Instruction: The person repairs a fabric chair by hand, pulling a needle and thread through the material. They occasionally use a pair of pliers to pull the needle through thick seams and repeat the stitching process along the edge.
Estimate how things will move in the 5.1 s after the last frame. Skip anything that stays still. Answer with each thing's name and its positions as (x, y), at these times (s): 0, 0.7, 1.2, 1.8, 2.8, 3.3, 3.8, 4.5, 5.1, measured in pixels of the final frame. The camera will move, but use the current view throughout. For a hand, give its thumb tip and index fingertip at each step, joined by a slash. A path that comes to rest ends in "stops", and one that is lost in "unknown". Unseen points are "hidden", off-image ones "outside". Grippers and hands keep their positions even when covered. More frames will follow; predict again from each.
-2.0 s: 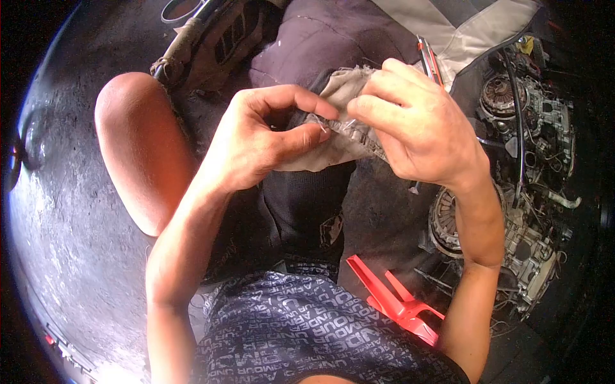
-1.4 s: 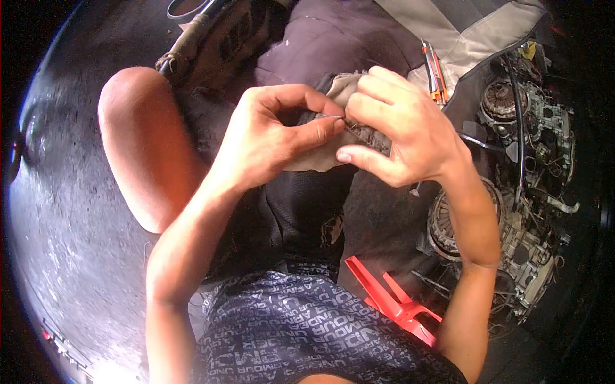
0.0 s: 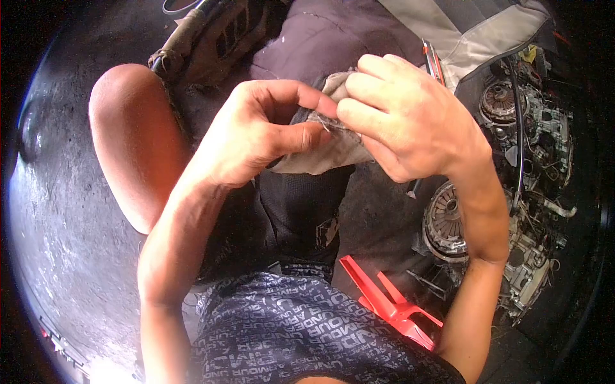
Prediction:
beige fabric chair flap: (336, 134) (331, 140) (344, 132) (351, 140) (353, 142) (354, 140) (353, 147) (367, 140) (368, 145)
sewing needle with thread: (332, 123) (324, 119) (335, 118) (350, 132) (351, 133) (356, 128) (351, 137) (359, 130) (359, 133)
left hand: (322, 136)/(331, 115) (331, 127)/(335, 116) (333, 125)/(336, 117) (336, 134)/(338, 123) (326, 141)/(339, 118) (327, 143)/(339, 120) (327, 146)/(340, 127) stops
right hand: (367, 133)/(355, 117) (356, 142)/(344, 122) (373, 140)/(361, 128) (374, 127)/(363, 124) (367, 129)/(356, 125) (368, 119)/(362, 114) (361, 134)/(357, 130) (369, 122)/(365, 124) (365, 126)/(362, 127)

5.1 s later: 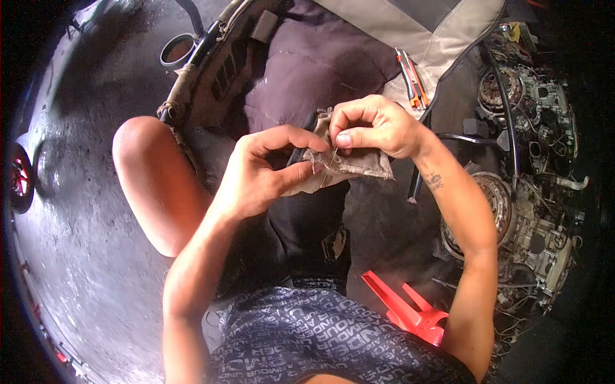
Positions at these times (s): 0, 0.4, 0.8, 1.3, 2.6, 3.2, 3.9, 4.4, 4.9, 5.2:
beige fabric chair flap: (344, 160) (342, 150) (345, 152) (334, 147) (331, 149) (340, 152) (343, 150) (345, 151) (346, 158) (348, 163)
sewing needle with thread: (335, 152) (341, 163) (348, 179) (325, 167) (321, 207) (402, 301) (460, 342) (448, 340) (439, 331) (370, 264)
left hand: (310, 168)/(319, 150) (307, 167)/(311, 149) (315, 165)/(316, 144) (311, 150)/(318, 138) (310, 149)/(313, 111) (319, 140)/(314, 137) (321, 129)/(313, 140) (317, 130)/(310, 135) (317, 139)/(313, 144) (326, 168)/(315, 145)
right hand: (339, 145)/(338, 146) (428, 101)/(411, 107) (361, 198)/(351, 184) (341, 197)/(331, 186) (335, 200)/(324, 196) (448, 316)/(448, 308) (472, 362)/(473, 348) (460, 350)/(460, 342) (455, 331)/(453, 318) (383, 274)/(375, 266)

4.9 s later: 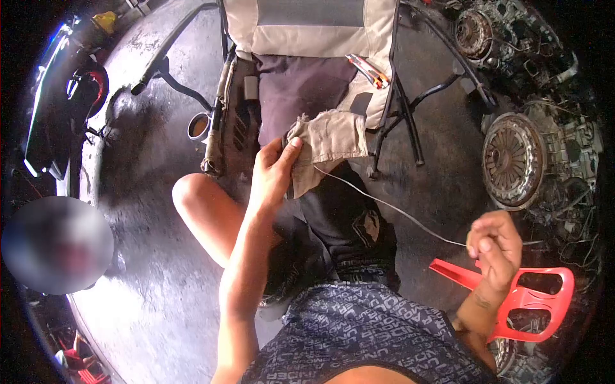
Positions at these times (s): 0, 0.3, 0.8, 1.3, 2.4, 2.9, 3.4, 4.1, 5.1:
beige fabric chair flap: (326, 143) (326, 145) (324, 139) (322, 130) (312, 130) (311, 129) (311, 128) (311, 128) (327, 134)
sewing needle with thread: (468, 247) (370, 206) (328, 175) (356, 136) (319, 162) (319, 162) (318, 161) (317, 157) (327, 160)
left hand: (298, 138)/(303, 145) (310, 152)/(302, 144) (309, 164)/(305, 143) (306, 157)/(301, 144) (303, 138)/(301, 136) (303, 138)/(300, 135) (304, 138)/(300, 135) (303, 138)/(300, 136) (314, 168)/(321, 138)
right hand: (484, 240)/(477, 229) (384, 210)/(375, 206) (337, 182)/(333, 183) (356, 142)/(349, 139) (323, 168)/(321, 174) (322, 169)/(320, 174) (322, 167)/(320, 173) (319, 165)/(317, 168) (328, 163)/(321, 158)

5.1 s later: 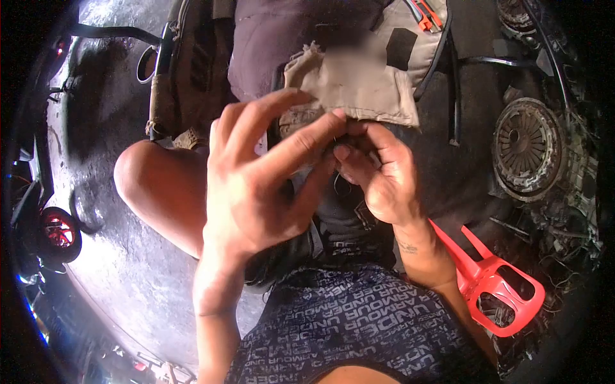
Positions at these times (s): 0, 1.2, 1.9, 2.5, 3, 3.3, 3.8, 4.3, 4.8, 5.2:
beige fabric chair flap: (346, 96) (348, 102) (357, 111) (355, 97) (361, 63) (332, 54) (337, 52) (370, 81) (366, 73) (321, 56)
sewing needle with thread: (338, 140) (350, 138) hidden hidden (332, 105) (313, 86) (315, 95) (325, 107) (337, 122) (313, 79)
left hand: (315, 158)/(337, 112) (304, 153)/(312, 126) (311, 176)/(319, 138) (301, 150)/(307, 125) (295, 108)/(305, 84) (276, 89)/(283, 65) (292, 120)/(291, 82) (306, 139)/(321, 116) (306, 112)/(319, 91) (311, 130)/(249, 59)
right hand: (340, 147)/(329, 134) (343, 154)/(326, 142) (343, 155)/(332, 158) (338, 144)/(327, 129) (351, 119)/(346, 106) (333, 94)/(327, 88) (323, 102)/(316, 83) (356, 113)/(361, 66) (335, 127)/(333, 115) (319, 100)/(317, 96)

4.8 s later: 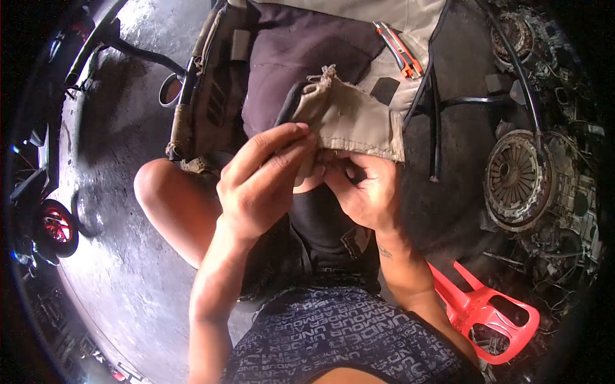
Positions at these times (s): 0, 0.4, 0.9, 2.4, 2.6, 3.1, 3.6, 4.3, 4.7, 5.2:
beige fabric chair flap: (346, 123) (313, 109) (308, 127) (342, 142) (342, 143) (339, 150) (339, 151) (344, 151) (347, 151) (348, 140)
sewing needle with thread: (323, 161) (306, 127) (304, 147) hidden hidden hidden hidden hidden hidden hidden
left hand: (299, 153)/(308, 137) (302, 166)/(260, 107) (293, 172)/(283, 134) (304, 167)/(299, 162) (303, 167)/(299, 164) (302, 171)/(297, 166) (302, 171)/(297, 166) (302, 167)/(299, 161) (301, 172)/(293, 157) (301, 163)/(291, 152)
right hand: (321, 165)/(321, 155) (309, 143)/(309, 140) (306, 162)/(303, 154) (335, 161)/(332, 133) (330, 165)/(323, 146) (325, 169)/(326, 138) (323, 169)/(324, 142) (329, 165)/(337, 135) (328, 164)/(353, 130) (334, 182)/(343, 158)

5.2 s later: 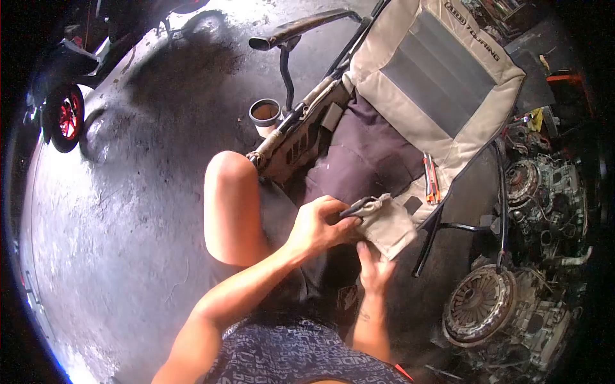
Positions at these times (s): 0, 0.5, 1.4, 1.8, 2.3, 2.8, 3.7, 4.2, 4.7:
beige fabric chair flap: (384, 223) (384, 208) (382, 221) (382, 230) (382, 234) (376, 242) (374, 239) (373, 232) (377, 222)
left hand: (352, 223)/(347, 213) (364, 220)/(354, 212) (358, 230)/(353, 215) (356, 238)/(354, 225) (354, 246)/(351, 231) (348, 246)/(345, 233) (347, 235)/(343, 226) (347, 233)/(341, 223) (350, 221)/(343, 209)
right hand: (361, 246)/(372, 233) (372, 224)/(377, 218) (380, 237)/(385, 237) (372, 238)/(363, 242) (372, 241)/(363, 243) (363, 244)/(361, 241) (362, 242)/(359, 243) (359, 239)/(361, 230) (354, 255)/(359, 254)

